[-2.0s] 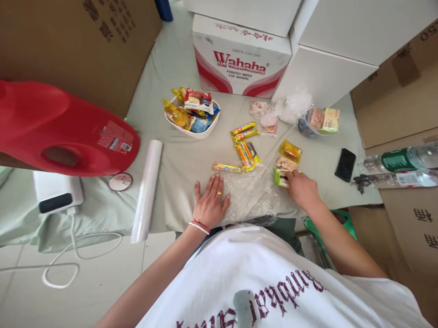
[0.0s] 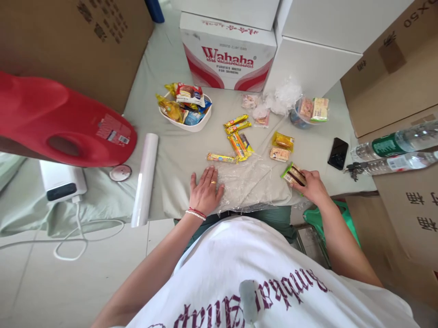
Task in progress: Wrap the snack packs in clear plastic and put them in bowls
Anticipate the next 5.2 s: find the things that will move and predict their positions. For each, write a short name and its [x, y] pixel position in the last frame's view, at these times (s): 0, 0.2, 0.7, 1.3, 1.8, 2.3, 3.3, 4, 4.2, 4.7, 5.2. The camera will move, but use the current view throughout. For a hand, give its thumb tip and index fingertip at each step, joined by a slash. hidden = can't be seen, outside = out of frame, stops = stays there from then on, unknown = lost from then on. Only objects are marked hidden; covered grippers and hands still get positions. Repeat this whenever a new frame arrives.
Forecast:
green-edged cracker pack: [294, 176] [294, 178] [294, 178] [237, 180] [242, 180] [242, 180] [240, 177] [242, 174] [243, 175] [243, 175] [237, 171]
clear plastic wrap sheet: [252, 186] [252, 186] [252, 186] [252, 186] [242, 188] [242, 175] [235, 177] [248, 179] [252, 182] [247, 180] [234, 178]
left hand: [221, 185]/[218, 169] [221, 185]/[217, 168] [222, 186]/[217, 168] [221, 186]/[215, 170] [206, 214]/[220, 202] [208, 174]/[206, 170] [200, 182]/[209, 177] [243, 186]/[246, 181] [238, 190]/[245, 180] [239, 190]/[247, 182] [228, 191]/[235, 179]
right hand: [292, 184]/[300, 171] [293, 183]/[301, 171] [294, 185]/[300, 177] [241, 189]/[239, 172] [265, 202]/[259, 202] [269, 168]/[266, 166] [247, 189]/[232, 186] [249, 197]/[240, 195] [272, 192]/[264, 190] [258, 180]/[260, 181] [240, 190]/[233, 178]

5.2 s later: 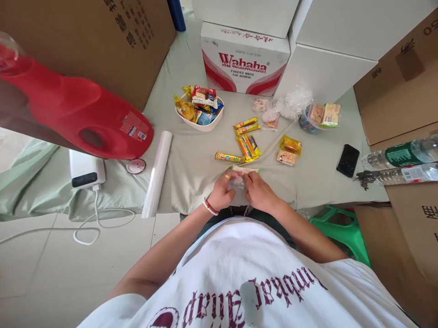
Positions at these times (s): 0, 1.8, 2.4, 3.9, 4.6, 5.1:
green-edged cracker pack: [244, 171] [325, 105] [319, 112] [322, 109] stops
clear plastic wrap sheet: [241, 178] [325, 106] [319, 113] [322, 109] stops
clear plastic wrap sheet: hidden hidden hidden [248, 170] [244, 175] [239, 181]
left hand: [235, 190]/[242, 179] [216, 186]/[220, 182] [216, 188]/[221, 182] unknown
right hand: [246, 190]/[240, 178] [330, 107]/[333, 108] [316, 107]/[321, 104] [254, 172]/[256, 174] [254, 169]/[254, 172] [264, 171]/[263, 171]

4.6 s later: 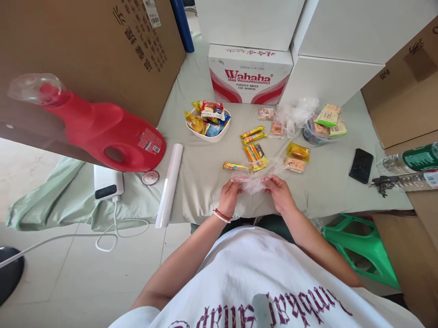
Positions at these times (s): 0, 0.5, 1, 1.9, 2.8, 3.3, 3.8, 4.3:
clear plastic wrap sheet: [253, 184] [240, 189] [258, 189] [249, 185] [259, 199] [264, 202] [260, 196] [272, 192]
left hand: [241, 178]/[244, 180] [230, 179]/[229, 180] [240, 181]/[237, 183] [245, 192]/[248, 168] [241, 209]/[238, 198] [236, 212]/[237, 188] [221, 193]/[225, 191] [248, 187]/[250, 181]
right hand: [262, 178]/[261, 181] [272, 180]/[271, 180] [268, 178]/[266, 174] [262, 193]/[258, 188] [269, 183]/[269, 182] [294, 183]/[296, 182] [239, 206]/[231, 197] [240, 208]/[235, 198]

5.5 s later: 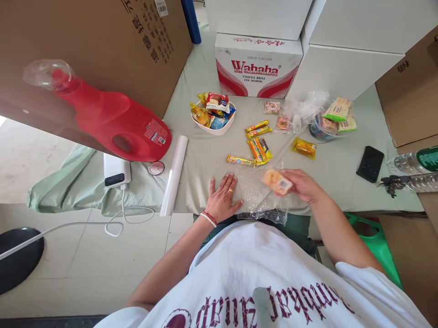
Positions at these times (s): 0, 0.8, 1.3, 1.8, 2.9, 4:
pale orange snack pack: [277, 181] [266, 183] [252, 188] [254, 188] [249, 187] [248, 183]
clear plastic wrap sheet: [260, 195] [260, 195] [260, 195] [253, 188] [239, 185] [250, 181]
left hand: [241, 200]/[237, 178] [225, 205]/[230, 187] [215, 210]/[232, 191] [230, 194]/[233, 198] [216, 178]/[221, 175] [248, 198]/[255, 195]
right hand: [280, 170]/[275, 177] [269, 190]/[264, 177] [260, 196]/[252, 184] [280, 200]/[274, 200] [257, 196]/[243, 191] [256, 184]/[251, 182]

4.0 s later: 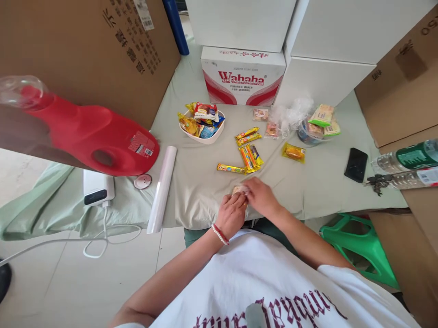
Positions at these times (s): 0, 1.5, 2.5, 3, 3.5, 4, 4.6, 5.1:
pale orange snack pack: [240, 191] hidden [342, 127] stops
clear plastic wrap sheet: [240, 191] hidden [342, 127] stops
clear plastic wrap sheet: hidden [286, 117] [284, 120] [275, 118] [251, 184] [250, 186] [243, 186] [239, 200]
left hand: [241, 207]/[248, 203] [218, 202]/[222, 199] [218, 202]/[222, 200] [217, 200]/[220, 198] [255, 183]/[250, 169] [250, 194]/[243, 180] [235, 182]/[235, 186] [228, 178]/[226, 183]

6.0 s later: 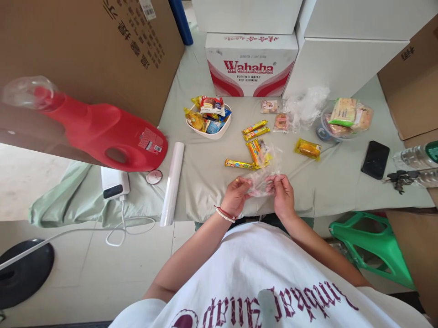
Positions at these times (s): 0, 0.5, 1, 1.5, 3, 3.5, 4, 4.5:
clear plastic wrap sheet: [264, 175] [273, 182] [261, 183] [240, 194] [252, 189] stops
left hand: [254, 181]/[246, 185] [243, 197]/[240, 203] [241, 181]/[239, 183] [210, 202]/[206, 193] [234, 189]/[235, 176] [236, 197]/[227, 174] [236, 196]/[226, 173] [234, 198]/[223, 174]
right hand: [276, 177]/[272, 181] [283, 174]/[282, 176] [284, 173]/[281, 177] [270, 181]/[268, 181] [270, 183]/[271, 173] [279, 185]/[278, 178] [276, 165]/[280, 159] [281, 218]/[267, 210]

